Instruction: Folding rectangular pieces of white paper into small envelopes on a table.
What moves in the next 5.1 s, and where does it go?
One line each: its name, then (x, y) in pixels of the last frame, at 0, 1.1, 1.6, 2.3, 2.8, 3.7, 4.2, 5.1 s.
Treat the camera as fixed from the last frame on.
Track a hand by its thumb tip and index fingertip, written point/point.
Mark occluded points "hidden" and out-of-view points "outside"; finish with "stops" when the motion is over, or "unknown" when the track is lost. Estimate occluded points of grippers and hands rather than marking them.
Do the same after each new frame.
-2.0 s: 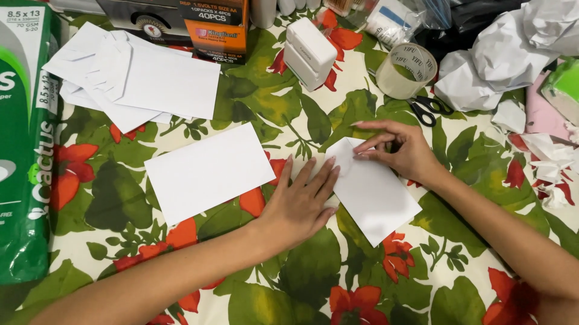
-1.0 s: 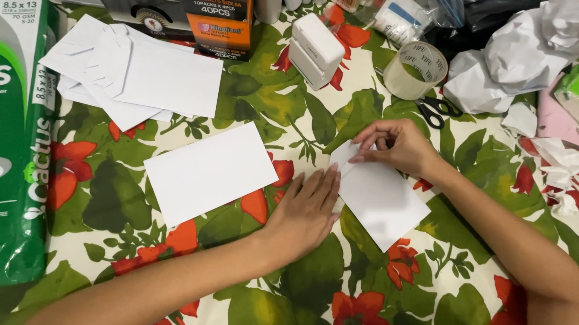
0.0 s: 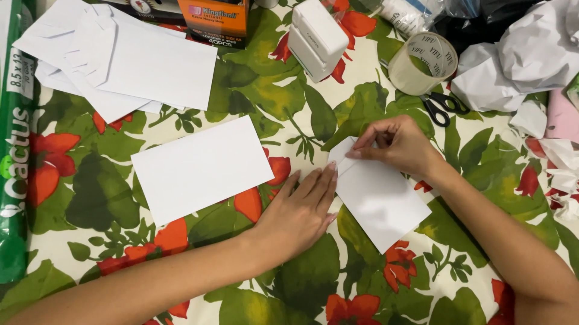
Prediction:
left hand: (334, 213)/(335, 178) (338, 219)/(338, 174) (349, 225)/(336, 174) (340, 222)/(336, 175) (340, 218)/(342, 178) (341, 220)/(343, 177) (346, 222)/(344, 174) (345, 224)/(345, 175)
right hand: (354, 159)/(354, 150) (352, 156)/(355, 155) (356, 166)/(356, 160) (346, 162)/(351, 159) (353, 166)/(352, 158) (364, 154)/(368, 150) (371, 146)/(374, 136) (372, 166)/(371, 126)

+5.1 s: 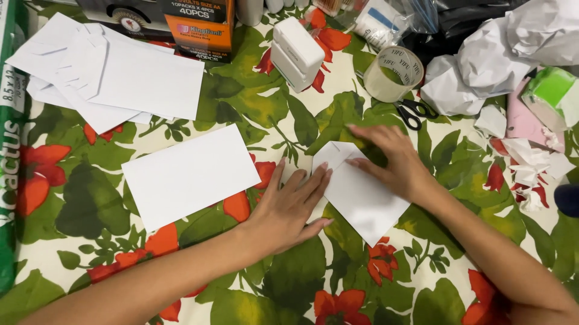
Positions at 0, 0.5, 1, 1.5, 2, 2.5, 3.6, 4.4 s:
folded white paper envelope: (360, 190) (347, 202) (357, 194) (364, 199) (376, 219) (391, 239) (362, 225) (354, 259)
left hand: (329, 220)/(327, 175) (326, 187)/(312, 185) (330, 177)/(323, 182) (348, 199)/(339, 200) (349, 202)/(359, 202) (359, 222)/(361, 198) (347, 199)/(332, 210) (354, 226)/(337, 232)
right hand: (352, 166)/(349, 129) (352, 168)/(351, 159) (387, 154)/(405, 133) (392, 177)/(403, 170) (393, 197)/(403, 191) (395, 195)/(405, 189) (381, 192)/(394, 188) (361, 243)/(363, 240)

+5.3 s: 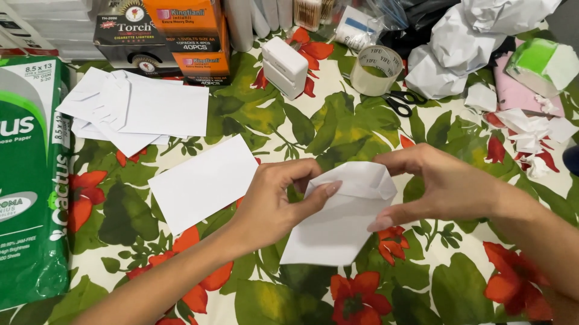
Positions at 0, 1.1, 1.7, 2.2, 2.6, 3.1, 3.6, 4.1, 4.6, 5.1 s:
folded white paper envelope: (337, 215) (340, 219) (345, 200) (347, 210) (350, 218) (345, 219) (347, 208) (345, 215) (341, 208) (341, 197)
left hand: (334, 185)/(315, 201) (334, 184)/(320, 196) (314, 161)/(315, 188) (330, 186)/(321, 187) (329, 193)/(318, 192) (329, 196)/(318, 199) (329, 202)/(318, 198) (315, 175)/(320, 170) (319, 177)/(322, 167) (318, 173)/(319, 159)
right hand: (376, 224)/(358, 198) (359, 202)/(355, 195) (364, 177)/(361, 169) (362, 187)/(360, 177) (365, 192)/(362, 182) (362, 194)/(357, 183) (358, 190)/(353, 175) (356, 176)/(349, 164) (359, 164)/(349, 151) (369, 167)/(373, 141)

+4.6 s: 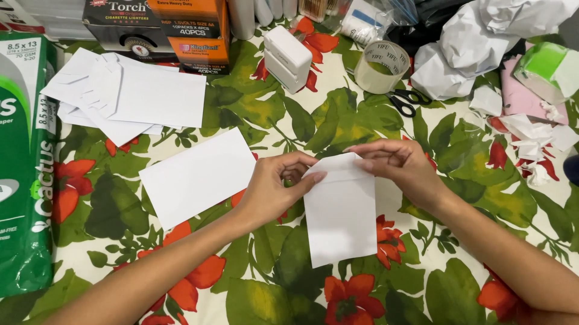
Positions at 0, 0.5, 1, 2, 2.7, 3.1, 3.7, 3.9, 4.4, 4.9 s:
folded white paper envelope: (340, 209) (342, 199) (350, 197) (355, 223) (339, 227) (341, 225) (345, 233) stops
left hand: (319, 177)/(323, 167) (319, 173)/(321, 158) (329, 186)/(327, 163) (319, 171)/(329, 164) (332, 182)/(326, 192) (315, 173)/(325, 189) (326, 187)/(338, 194) (327, 181)/(341, 193) (326, 182)/(320, 206) (326, 191)/(330, 196)
right hand: (361, 165)/(352, 150) (371, 169)/(377, 141) (368, 175)/(375, 167) (361, 170)/(359, 158) (350, 188)/(345, 174) (353, 188)/(350, 176) (347, 196)/(347, 182) stops

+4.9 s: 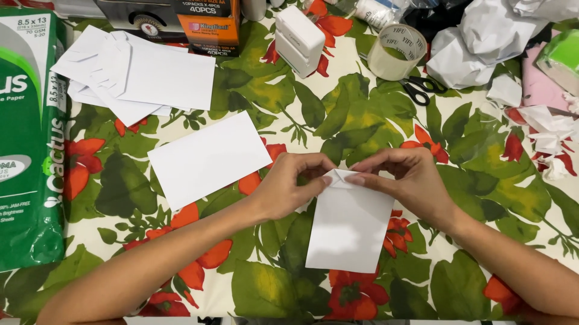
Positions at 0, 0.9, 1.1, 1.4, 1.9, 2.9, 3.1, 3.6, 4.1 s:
folded white paper envelope: (349, 221) (349, 230) (346, 229) (349, 218) (350, 219) (346, 227) (347, 212) (343, 225) (330, 229)
left hand: (331, 177)/(335, 183) (338, 177)/(334, 195) (338, 177)/(334, 191) (335, 168)/(333, 181) (322, 162)/(320, 187) (338, 183)/(339, 187) (336, 171)/(337, 180) (341, 181)/(342, 183) (342, 178)/(342, 186)
right hand: (353, 185)/(355, 170) (352, 190)/(353, 179) (349, 189)/(347, 177) (356, 186)/(352, 167) (356, 183)/(353, 168) (371, 184)/(366, 184) (400, 143)/(387, 149) (370, 181)/(359, 192) (367, 200)/(360, 199)

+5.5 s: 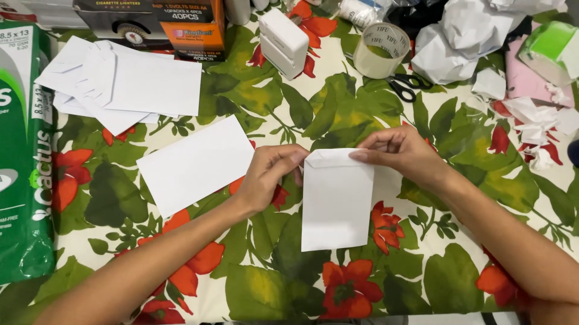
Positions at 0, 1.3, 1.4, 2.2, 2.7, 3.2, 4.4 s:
folded white paper envelope: (337, 199) (335, 214) (336, 218) (339, 210) (341, 195) (358, 189) (358, 157)
left hand: (303, 153)/(316, 172) (323, 171)/(328, 181) (322, 173)/(329, 183) (321, 169)/(327, 181) (305, 158)/(309, 181) (318, 168)/(330, 153) (328, 198)/(326, 156)
right hand: (354, 159)/(350, 155) (355, 164)/(345, 158) (341, 173)/(337, 168) (352, 139)/(342, 157) (365, 124)/(348, 139) (357, 150)/(355, 132) (293, 18)/(297, 28)

